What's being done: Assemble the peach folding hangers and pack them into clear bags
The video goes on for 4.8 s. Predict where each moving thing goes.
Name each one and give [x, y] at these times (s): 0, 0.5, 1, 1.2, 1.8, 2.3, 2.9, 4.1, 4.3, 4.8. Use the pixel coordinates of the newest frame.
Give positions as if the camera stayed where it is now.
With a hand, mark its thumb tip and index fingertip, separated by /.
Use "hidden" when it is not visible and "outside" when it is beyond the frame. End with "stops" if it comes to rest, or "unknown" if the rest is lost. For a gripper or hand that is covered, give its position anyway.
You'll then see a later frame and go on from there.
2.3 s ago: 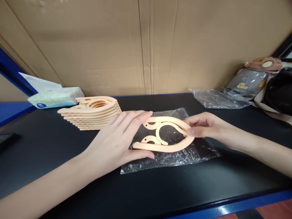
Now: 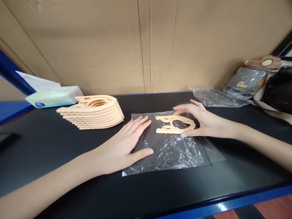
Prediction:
peach folding hanger: [175, 124] [163, 124] [161, 124] [163, 126] [156, 127] [153, 128] [154, 126] [152, 124] stops
left hand: [150, 151]/[153, 122] [151, 154]/[158, 128] [147, 136]/[145, 115] [147, 134]/[147, 116] [149, 140]/[148, 117] [149, 140]/[149, 117] [145, 137]/[156, 135] [143, 136]/[150, 134] [131, 124]/[140, 113] [106, 111]/[104, 96]
right hand: [183, 135]/[173, 110] [176, 132]/[171, 109] [178, 128]/[171, 108] [179, 128]/[172, 109] [173, 129]/[167, 111] [171, 129]/[164, 112] [177, 125]/[170, 113] [178, 129]/[168, 119] [180, 123]/[172, 115] [181, 121]/[174, 114]

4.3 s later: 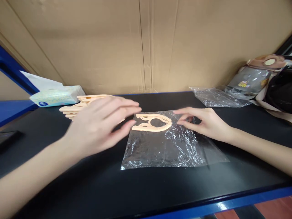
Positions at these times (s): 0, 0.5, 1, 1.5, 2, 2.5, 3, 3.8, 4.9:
peach folding hanger: [84, 100] [92, 103] [92, 104] [92, 103] [92, 103] [119, 110] [160, 145] [166, 131] [175, 132]
left hand: [133, 122]/[141, 112] [107, 109]/[105, 95] [109, 108]/[107, 98] [105, 111]/[104, 98] [105, 115]/[102, 96] [136, 131]/[120, 94] [167, 160]/[160, 125] [150, 143]/[151, 113] [163, 147]/[163, 119]
right hand: [181, 123]/[173, 115] [182, 121]/[175, 114] [181, 131]/[168, 116] [180, 131]/[168, 118] [181, 132]/[169, 119] [189, 113]/[180, 108] [177, 152]/[188, 154] [184, 130]/[184, 136] [178, 150]/[167, 114]

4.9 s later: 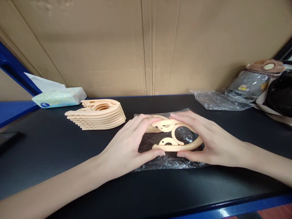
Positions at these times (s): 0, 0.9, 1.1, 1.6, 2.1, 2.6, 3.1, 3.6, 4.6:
peach folding hanger: [177, 135] [203, 130] [193, 136] [185, 142] [164, 149] [159, 150] [155, 149] [154, 150] [155, 152]
left hand: [164, 150]/[164, 122] [138, 135]/[139, 136] [139, 136]/[140, 136] [138, 136]/[141, 135] [146, 165]/[144, 134] [146, 164]/[141, 136] [147, 164]/[141, 136] [140, 171]/[149, 133] [135, 168]/[148, 130]
right hand: [178, 153]/[168, 118] [205, 140]/[190, 99] [198, 147]/[180, 108] [204, 149]/[181, 113] [189, 151]/[171, 119] [184, 152]/[167, 120] [179, 151]/[166, 122] [185, 135]/[175, 124] [189, 124]/[184, 120]

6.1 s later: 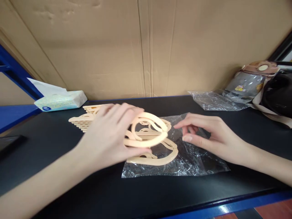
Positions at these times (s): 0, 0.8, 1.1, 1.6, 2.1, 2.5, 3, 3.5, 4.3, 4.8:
peach folding hanger: [153, 127] [153, 127] [153, 127] [153, 127] [153, 127] [153, 127] [156, 131] [158, 134] [158, 136] [159, 137]
peach folding hanger: [153, 153] [153, 153] [153, 153] [153, 153] [153, 153] [153, 153] [162, 159] [168, 166] stops
peach folding hanger: [140, 130] [162, 130] [162, 133] [172, 138] [187, 124] [212, 124] [198, 129] [189, 133] [164, 132] [161, 133]
clear plastic bag: [169, 147] [169, 147] [169, 147] [169, 147] [169, 147] [169, 147] [180, 153] [185, 158] [182, 156] [180, 156]
left hand: [151, 149]/[143, 114] [150, 144]/[147, 113] [147, 141]/[146, 117] [156, 149]/[152, 126] [156, 145]/[156, 118] [142, 132]/[151, 123] [149, 140]/[152, 125] [140, 138]/[154, 130] [141, 131]/[146, 129] [141, 130]/[147, 129]
right hand: [181, 138]/[176, 132] [180, 131]/[180, 138] [180, 133]/[186, 141] [180, 158]/[171, 122] [190, 135]/[181, 108] [214, 131]/[200, 109] [203, 136]/[189, 115] [197, 142]/[183, 118] [179, 140]/[170, 112] [176, 143]/[166, 116]

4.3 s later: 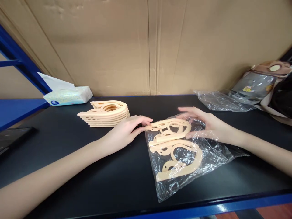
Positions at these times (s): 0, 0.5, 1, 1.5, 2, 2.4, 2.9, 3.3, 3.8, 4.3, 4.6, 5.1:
peach folding hanger: [104, 108] [104, 108] [104, 108] [104, 108] [104, 108] [104, 108] [107, 108] [127, 108] [173, 139] [175, 127] stops
left hand: [148, 127]/[152, 126] [148, 127]/[153, 125] [145, 123]/[153, 125] [145, 123]/[153, 119] [135, 116]/[140, 101] [102, 115]/[105, 93] [107, 115]/[108, 100] [132, 124]/[125, 95] [170, 157]/[166, 122] [158, 142]/[156, 112] [157, 140]/[156, 112] [156, 141]/[160, 113]
right hand: [186, 137]/[177, 109] [183, 140]/[173, 114] [180, 140]/[171, 114] [183, 138]/[175, 113] [183, 136]/[175, 112] [191, 124]/[181, 109] [193, 119]/[184, 107] [203, 109]/[193, 102] [189, 142]/[192, 148] [192, 128]/[191, 134] [192, 127]/[194, 134] [191, 130]/[196, 136]

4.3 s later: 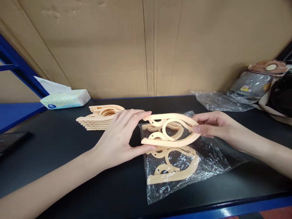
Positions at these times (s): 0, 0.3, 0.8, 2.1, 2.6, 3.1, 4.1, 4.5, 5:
peach folding hanger: [172, 164] [172, 164] [172, 164] [172, 164] [172, 164] [172, 164] [164, 154] stops
peach folding hanger: [164, 130] [164, 130] [164, 130] [164, 130] [164, 130] [164, 130] [159, 127] stops
peach folding hanger: [170, 130] [171, 130] [170, 132] [172, 134] [172, 132] [179, 135] [198, 135] [187, 148] [179, 150]
clear plastic bag: [183, 156] [183, 156] [183, 156] [183, 156] [183, 156] [183, 156] [177, 146] [174, 145] [177, 145]
left hand: [155, 145]/[151, 114] [153, 143]/[152, 115] [152, 144]/[155, 115] [150, 145]/[159, 121] [155, 145]/[158, 120] [161, 154]/[163, 117] [136, 167]/[155, 125] [142, 169]/[154, 124] [142, 172]/[155, 124]
right hand: [189, 130]/[188, 137] [188, 129]/[191, 136] [187, 132]/[193, 138] [188, 132]/[201, 141] [185, 147]/[176, 114] [184, 149]/[176, 114] [210, 144]/[188, 117] [204, 158]/[176, 122] [201, 151]/[178, 125]

